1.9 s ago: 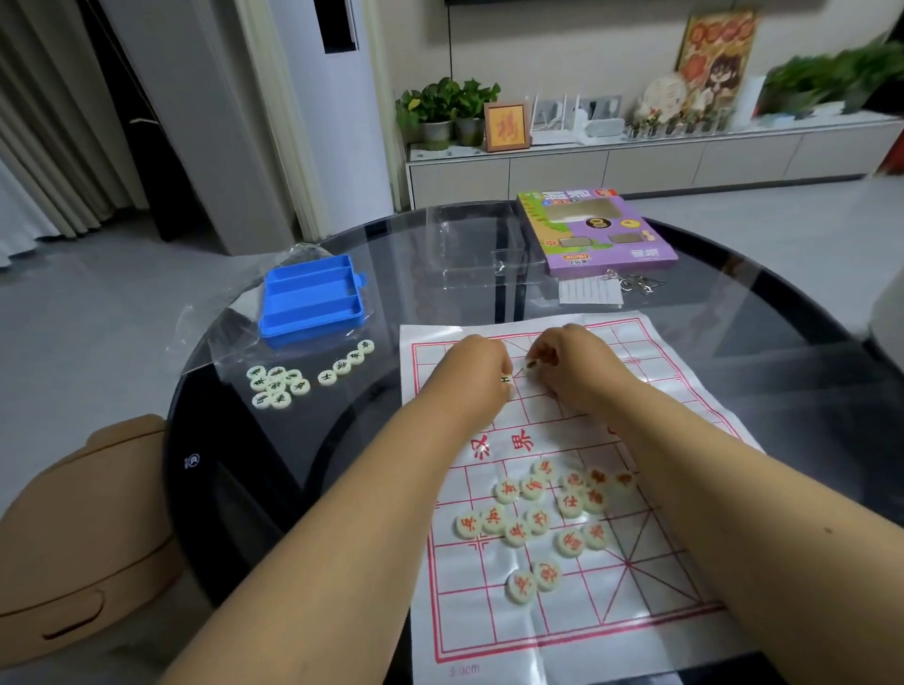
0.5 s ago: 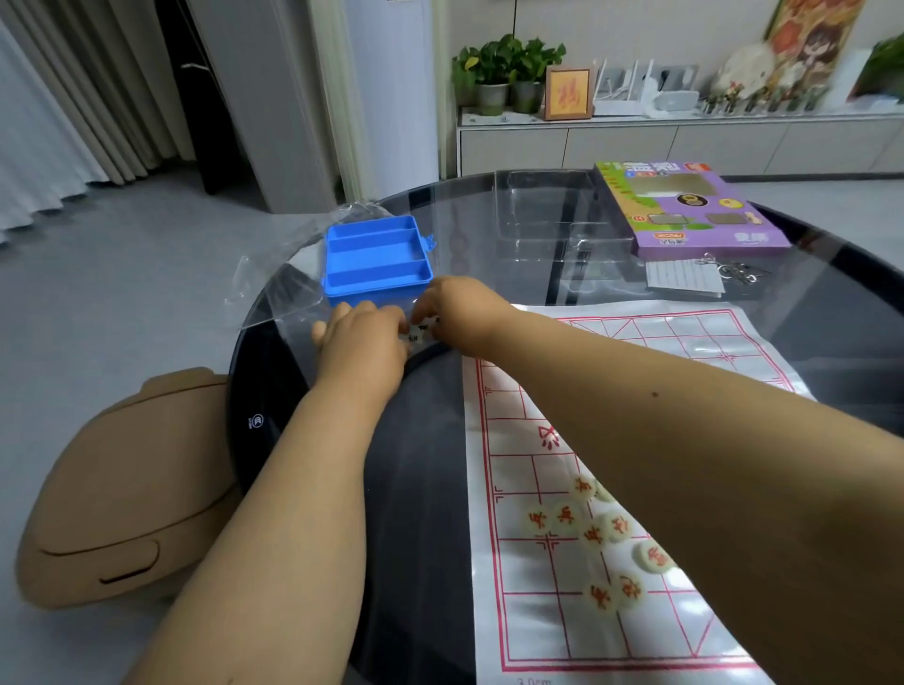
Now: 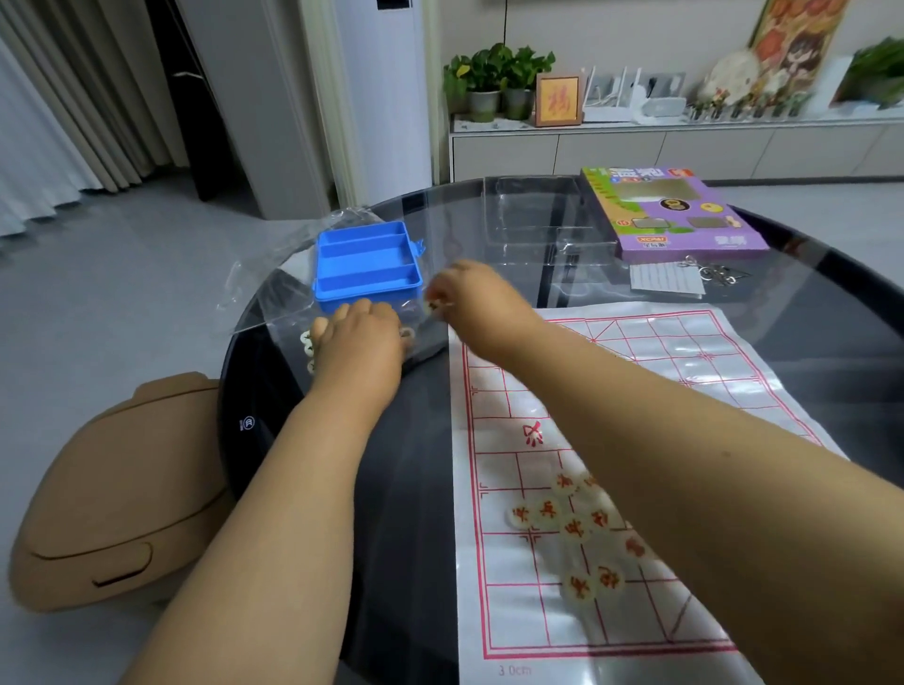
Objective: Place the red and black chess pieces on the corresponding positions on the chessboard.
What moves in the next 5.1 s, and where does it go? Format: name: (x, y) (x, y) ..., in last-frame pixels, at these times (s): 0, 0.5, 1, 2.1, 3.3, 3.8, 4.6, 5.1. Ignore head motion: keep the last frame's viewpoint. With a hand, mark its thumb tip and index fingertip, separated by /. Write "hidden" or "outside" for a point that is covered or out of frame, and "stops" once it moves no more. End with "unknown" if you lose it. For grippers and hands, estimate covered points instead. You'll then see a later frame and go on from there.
left hand: (401, 327)/(390, 322) (544, 370)/(525, 353) (437, 332)/(416, 310) (353, 371)/(351, 353) (502, 328)/(499, 320) (544, 342)/(537, 327) (313, 358)/(312, 324) (329, 370)/(330, 343)
right hand: (439, 304)/(429, 294) (617, 339)/(602, 332) (471, 342)/(460, 319) (361, 372)/(356, 340) (551, 352)/(545, 340) (588, 368)/(576, 342) (357, 358)/(326, 315) (373, 358)/(362, 350)

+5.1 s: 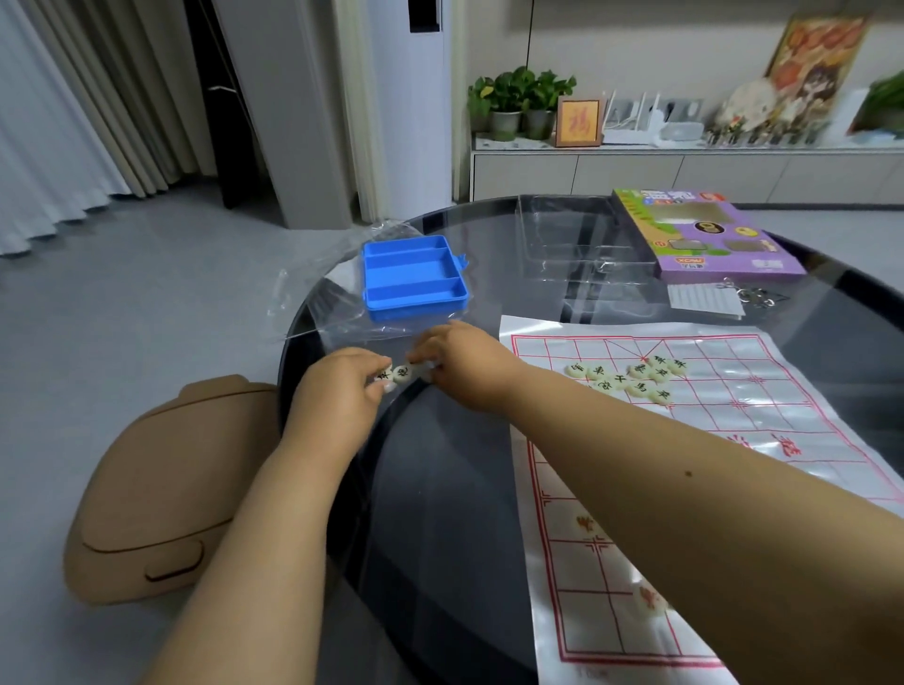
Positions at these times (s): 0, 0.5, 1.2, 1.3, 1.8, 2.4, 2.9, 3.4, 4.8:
round black-character chess piece: hidden hidden hidden hidden (518, 359) (541, 377) (561, 392) stops
round black-character chess piece: hidden hidden hidden hidden (587, 333) (711, 385) (718, 401) stops
left hand: (383, 377)/(383, 351) (387, 383)/(397, 351) (399, 380)/(400, 372) (402, 379)/(399, 373) (547, 357)/(536, 340) (565, 373)/(552, 342) (605, 435)/(586, 396) (566, 453)/(562, 433) (574, 444)/(569, 421)
right hand: (426, 367)/(413, 359) (402, 379)/(394, 359) (415, 383)/(407, 366) (421, 382)/(409, 368) (582, 332)/(574, 324) (728, 391)/(699, 366) (799, 472)/(752, 456) (821, 523)/(786, 505) (747, 547)/(731, 526)

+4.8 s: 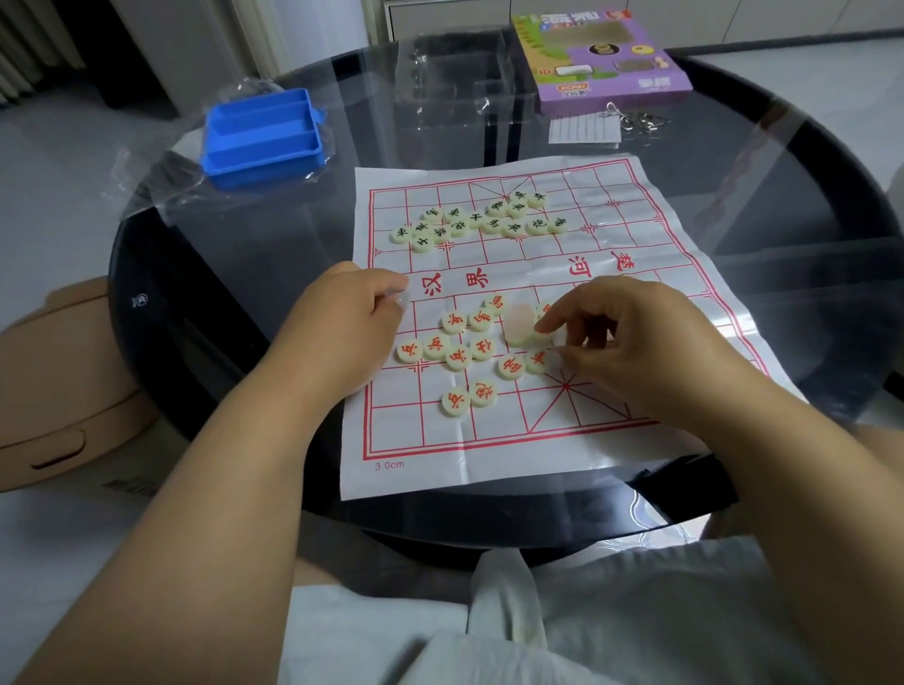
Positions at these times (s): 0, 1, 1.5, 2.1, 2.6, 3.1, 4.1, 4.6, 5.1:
red general chess piece: (538, 362) (548, 368) (571, 422) stops
red advisor chess piece: (515, 331) (515, 331) (515, 331) (515, 331) (515, 331) (515, 331) (524, 419) (521, 432) (521, 432)
right hand: (548, 346)/(530, 328) (548, 385)/(533, 361) (566, 432)/(549, 412) (573, 393)/(560, 371) (571, 322)/(553, 305) (545, 312)/(524, 296) (523, 427)/(494, 406) (535, 369)/(503, 352) (518, 311)/(496, 295)

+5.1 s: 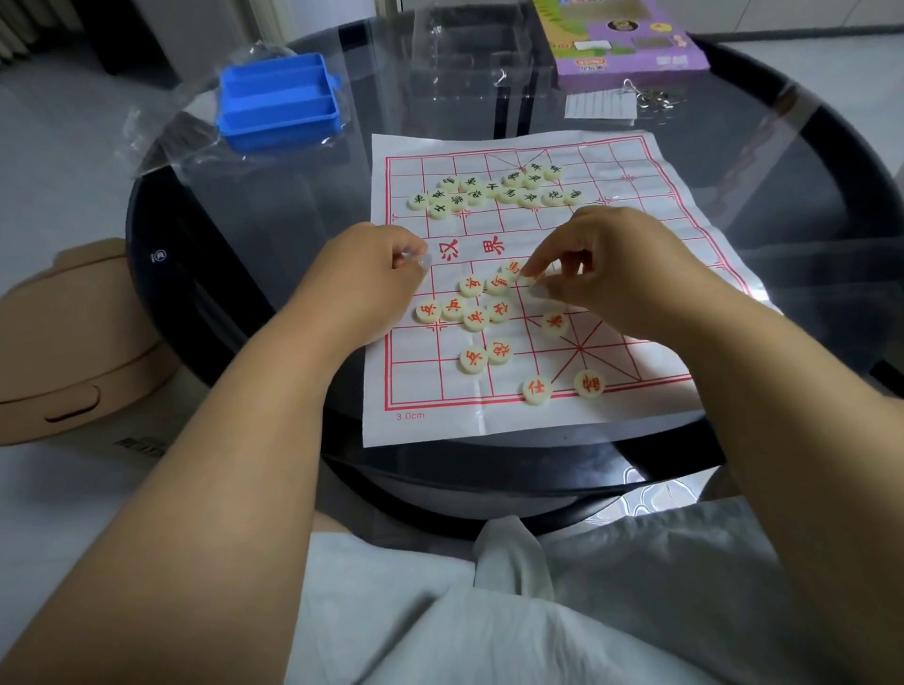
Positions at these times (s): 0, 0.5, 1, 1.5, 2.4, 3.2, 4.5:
red advisor chess piece: (499, 309) (500, 307) (632, 373) stops
red elephant chess piece: (543, 279) (543, 279) (543, 279) (543, 279) (561, 283) (492, 393) (492, 393)
right hand: (536, 276)/(514, 260) (512, 304)/(488, 283) (624, 381)/(612, 364) (625, 321)/(604, 300) (559, 293)/(538, 270) (549, 324)/(522, 303) (576, 269)/(562, 262)

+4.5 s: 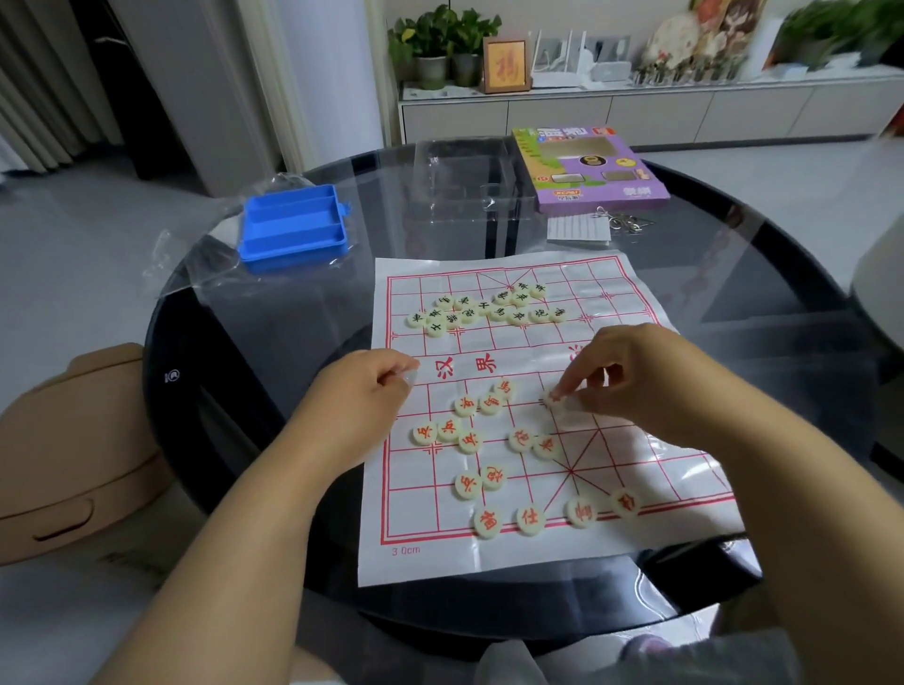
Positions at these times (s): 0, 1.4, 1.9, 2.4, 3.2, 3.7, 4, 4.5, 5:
red elephant chess piece: hidden (610, 423) (679, 497) stops
round red-character chess piece: (554, 400) (577, 403) stops
left hand: (413, 365)/(427, 364) (410, 363)/(420, 352) (406, 366)/(418, 356) (406, 366)/(420, 356) (411, 364)/(421, 353) (412, 364)/(423, 359) (404, 340)/(417, 366) (398, 319)/(420, 354) (401, 321)/(421, 352)
right hand: (562, 393)/(549, 388) (609, 430)/(592, 412) (674, 502)/(659, 485) (670, 501)/(656, 465) (522, 559)/(467, 507) (549, 403)/(527, 376) (496, 387)/(485, 370) (479, 389)/(465, 364) (514, 379)/(490, 354)

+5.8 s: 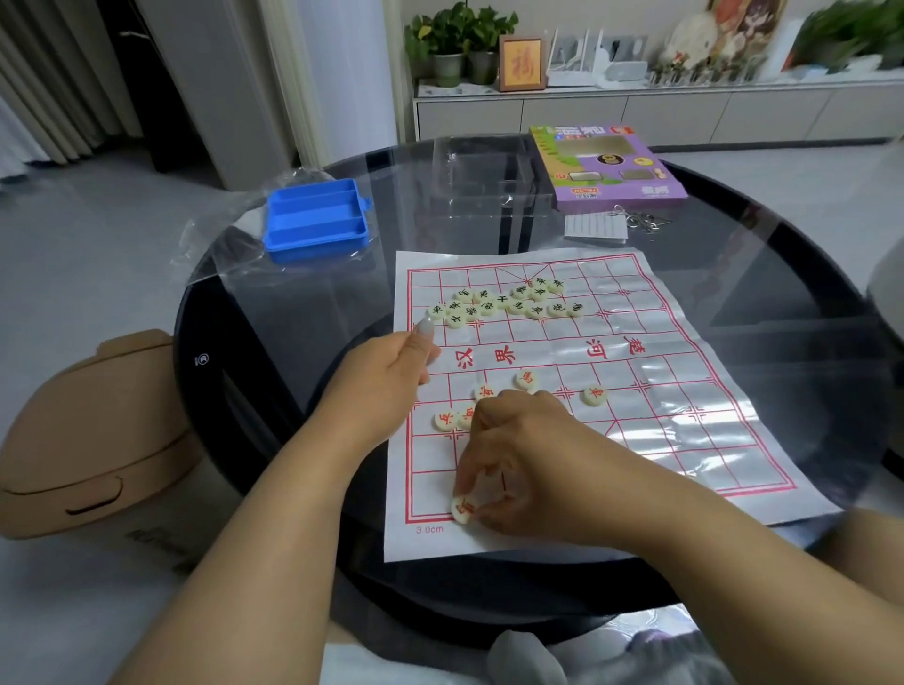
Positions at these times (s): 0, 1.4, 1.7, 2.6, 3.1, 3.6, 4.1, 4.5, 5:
red horse chess piece: (525, 380) (633, 381) (710, 443) (738, 486) stops
round red-character chess piece: (564, 435) (564, 435) (564, 435) (564, 435) (564, 435) (564, 435) (564, 435) (564, 435) (621, 389)
left hand: (424, 313)/(440, 348) (460, 339)/(447, 369) (461, 336)/(472, 359) (449, 326)/(464, 353) (448, 328)/(464, 357) (447, 346)/(461, 363) (463, 431)/(468, 390) (480, 440)/(487, 398) (480, 420)/(483, 408)
right hand: (456, 510)/(441, 480) (633, 391)/(617, 372) (713, 448)/(688, 435) (716, 444)/(690, 428) (574, 424)/(570, 396) (524, 422)/(526, 394) (546, 449)/(545, 391) (569, 449)/(567, 404) (608, 389)/(609, 376)

